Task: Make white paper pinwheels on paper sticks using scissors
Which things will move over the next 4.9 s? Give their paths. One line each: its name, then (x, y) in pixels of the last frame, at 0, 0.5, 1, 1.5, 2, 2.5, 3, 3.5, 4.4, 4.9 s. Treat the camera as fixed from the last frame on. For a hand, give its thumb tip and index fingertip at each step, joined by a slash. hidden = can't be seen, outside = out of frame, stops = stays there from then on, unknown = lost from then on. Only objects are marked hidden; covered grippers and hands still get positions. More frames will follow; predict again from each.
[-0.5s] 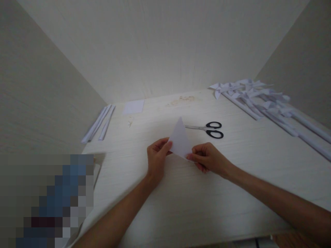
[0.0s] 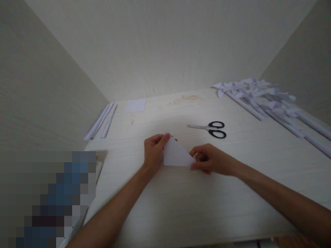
folded white paper triangle: (176, 154) (187, 172) (184, 159) (188, 157) (186, 157) (186, 150) (187, 153) (183, 146) (170, 147) (168, 146)
left hand: (170, 133)/(171, 138) (184, 144)/(184, 150) (185, 146)/(186, 147) (184, 148)/(189, 146) (185, 145)/(188, 145) (181, 141)/(182, 142) (179, 141)/(182, 143) (175, 137)/(176, 139) (178, 139)/(182, 140) (177, 140)/(177, 141)
right hand: (190, 168)/(192, 166) (194, 168)/(183, 164) (189, 158)/(196, 165) (191, 150)/(201, 160) (189, 152)/(198, 160) (187, 148)/(190, 150) (191, 147)/(196, 156) (183, 156)/(190, 167) (212, 129)/(211, 127) (215, 129)/(214, 130)

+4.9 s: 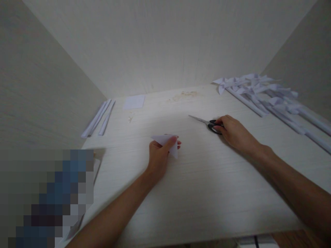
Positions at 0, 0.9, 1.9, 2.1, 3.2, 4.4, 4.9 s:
folded white paper triangle: (168, 143) (168, 144) (169, 143) (170, 145) (184, 139) (182, 138) (179, 140)
black-handled scissors: (208, 123) (190, 150) (200, 133) (212, 123) (208, 131) (213, 130) (201, 135)
left hand: (177, 137)/(177, 138) (176, 137)/(176, 141) (174, 135)/(176, 137) (176, 137)/(177, 131) (182, 153)/(180, 126) (181, 142)/(178, 132) (188, 151)/(187, 133)
right hand: (215, 126)/(214, 127) (185, 161)/(199, 162) (197, 142)/(208, 146) (216, 131)/(221, 132) (192, 146)/(201, 142) (193, 148)/(199, 142) (189, 152)/(192, 149)

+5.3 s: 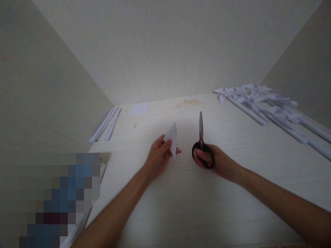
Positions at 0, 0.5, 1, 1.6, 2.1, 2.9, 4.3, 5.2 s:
folded white paper triangle: (172, 138) (168, 134) (169, 134) (165, 136) (162, 135) (161, 135) (165, 142) (164, 142)
black-handled scissors: (202, 143) (199, 156) (198, 155) (192, 164) (191, 166) stops
left hand: (176, 141)/(174, 140) (167, 136)/(162, 133) (168, 137)/(164, 133) (165, 136)/(159, 138) (173, 138)/(175, 143) (173, 137)/(176, 145) (170, 137)/(170, 140) (169, 138)/(170, 141)
right hand: (196, 152)/(198, 159) (208, 156)/(201, 181) (205, 154)/(202, 181) (191, 170)/(198, 187) (195, 170)/(199, 189) (195, 171)/(201, 185) (192, 175)/(198, 186) (194, 174)/(201, 185)

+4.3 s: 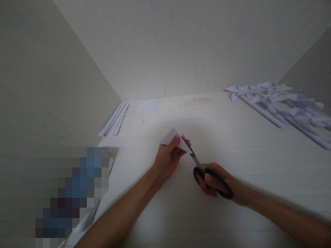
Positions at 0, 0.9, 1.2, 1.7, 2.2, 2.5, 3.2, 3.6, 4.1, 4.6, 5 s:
folded white paper triangle: (175, 140) (173, 140) (173, 139) (172, 139) (174, 140) (173, 140) (173, 140) (174, 140) (200, 164) (201, 155) (169, 132)
black-handled scissors: (202, 169) (203, 169) (203, 168) (202, 169) (203, 169) (203, 169) (203, 169) (216, 149) (223, 142) (227, 136) (205, 164)
left hand: (180, 136)/(180, 138) (180, 137)/(180, 139) (179, 136)/(180, 138) (179, 136)/(179, 139) (181, 138)/(182, 141) (181, 138)/(181, 141) (181, 139)/(182, 142) (182, 138)/(185, 138) (190, 152)/(203, 145) (204, 154)/(205, 153) (172, 133)/(175, 133)
right hand: (204, 177)/(208, 188) (206, 176)/(211, 187) (206, 174)/(212, 187) (203, 174)/(212, 188) (205, 177)/(210, 188) (204, 177)/(212, 189) (201, 177)/(212, 190) (202, 161)/(205, 169) (203, 152)/(211, 153) (207, 146)/(213, 147) (215, 165)/(210, 190)

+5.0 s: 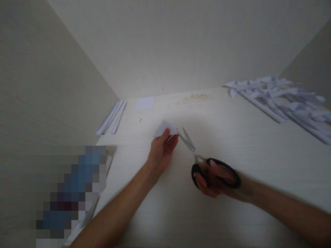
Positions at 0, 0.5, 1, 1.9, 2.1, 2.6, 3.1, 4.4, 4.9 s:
folded white paper triangle: (166, 129) (166, 129) (170, 131) (172, 133) (172, 133) (172, 132) (172, 132) (174, 134) (177, 136)
left hand: (169, 130)/(171, 130) (168, 130)/(171, 129) (175, 131)/(176, 132) (179, 133)/(180, 134) (179, 133)/(181, 134) (179, 132)/(181, 134) (180, 132)/(182, 137) (184, 136)/(187, 141) (186, 137)/(190, 143)
right hand: (211, 161)/(206, 186) (204, 161)/(202, 185) (205, 159)/(204, 185) (201, 175)/(208, 187) (200, 175)/(209, 187) (196, 175)/(205, 190) (195, 176)/(208, 191) (194, 176)/(210, 194) (197, 174)/(212, 194)

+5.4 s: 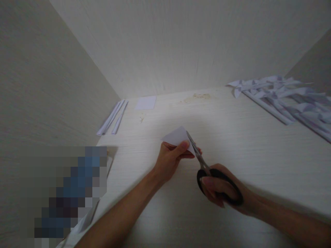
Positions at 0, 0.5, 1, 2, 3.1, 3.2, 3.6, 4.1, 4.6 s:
folded white paper triangle: (179, 138) (180, 139) (180, 139) (170, 133) (173, 135) stops
black-handled scissors: (207, 169) (207, 169) (206, 168) (205, 176) (206, 171) (206, 171) (206, 172) (205, 174) (204, 176)
left hand: (190, 141)/(194, 147) (191, 142)/(195, 147) (189, 141)/(193, 146) (169, 133)/(173, 134) (179, 135)/(182, 139) (179, 134)/(182, 140) (179, 134)/(181, 139) (178, 133)/(180, 141) (181, 140)/(184, 144)

